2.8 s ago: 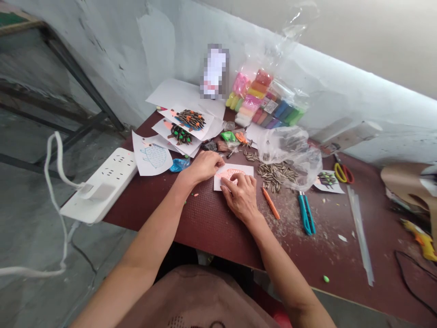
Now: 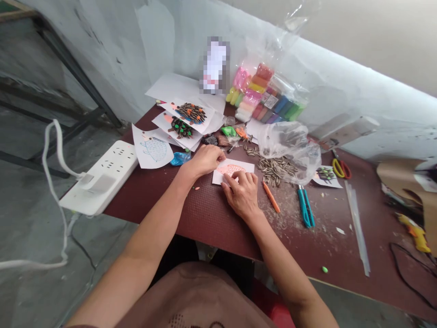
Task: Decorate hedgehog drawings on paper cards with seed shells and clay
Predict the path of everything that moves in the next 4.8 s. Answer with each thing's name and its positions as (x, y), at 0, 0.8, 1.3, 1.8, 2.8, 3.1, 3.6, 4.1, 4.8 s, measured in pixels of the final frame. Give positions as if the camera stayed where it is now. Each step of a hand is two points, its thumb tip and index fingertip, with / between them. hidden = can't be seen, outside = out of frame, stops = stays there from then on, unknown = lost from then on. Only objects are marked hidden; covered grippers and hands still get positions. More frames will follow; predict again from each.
right hand: (223, 181)/(224, 177) (221, 180)/(220, 178) (216, 170)/(215, 172) (223, 176)/(226, 177) (218, 186)/(217, 185) (224, 181)/(224, 183) (221, 184)/(218, 188) (219, 179)/(218, 172) (224, 182)/(223, 174)

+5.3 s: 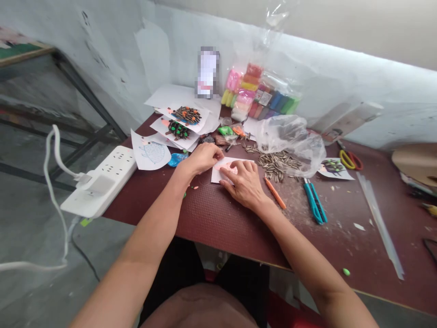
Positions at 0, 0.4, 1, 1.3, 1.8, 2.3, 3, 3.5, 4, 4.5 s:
left hand: (215, 160)/(224, 160) (215, 160)/(223, 160) (215, 159)/(223, 159) (215, 159)/(223, 159) (223, 155)/(228, 153) (228, 156)/(229, 160) (217, 152)/(219, 156) stops
right hand: (220, 180)/(220, 170) (224, 176)/(222, 171) (220, 178)/(219, 173) (220, 178)/(219, 171) (235, 165)/(232, 168) (230, 155)/(228, 159) (224, 167)/(224, 171) (222, 167)/(222, 171) (225, 174)/(221, 173) (226, 174)/(220, 172)

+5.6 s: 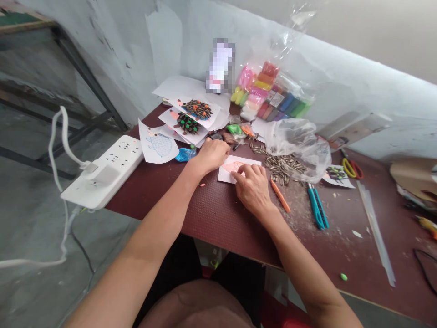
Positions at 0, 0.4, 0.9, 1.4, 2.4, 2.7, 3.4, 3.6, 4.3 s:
right hand: (237, 177)/(231, 175) (235, 177)/(227, 171) (241, 177)/(233, 171) (239, 178)/(232, 173) (239, 177)/(231, 170) (233, 177)/(229, 171) (229, 174)/(226, 167) (229, 174)/(224, 166) (227, 174)/(221, 166)

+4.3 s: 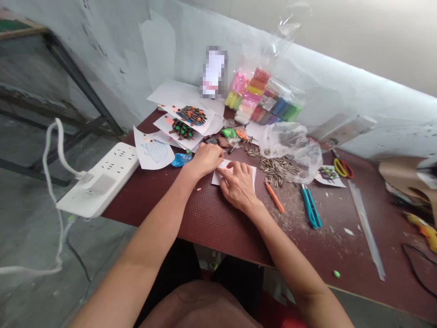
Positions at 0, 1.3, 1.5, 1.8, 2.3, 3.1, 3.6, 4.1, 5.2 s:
left hand: (221, 157)/(221, 161) (224, 148)/(221, 152) (228, 148)/(225, 153) (243, 162)/(236, 166) (250, 163)/(237, 170) (224, 157)/(225, 159) stops
right hand: (222, 177)/(217, 170) (251, 170)/(245, 166) (255, 168)/(249, 162) (241, 169)/(240, 170) (244, 168)/(243, 170) (237, 172)/(235, 174) (236, 170)/(232, 172) (232, 167)/(232, 173) (230, 169)/(227, 171)

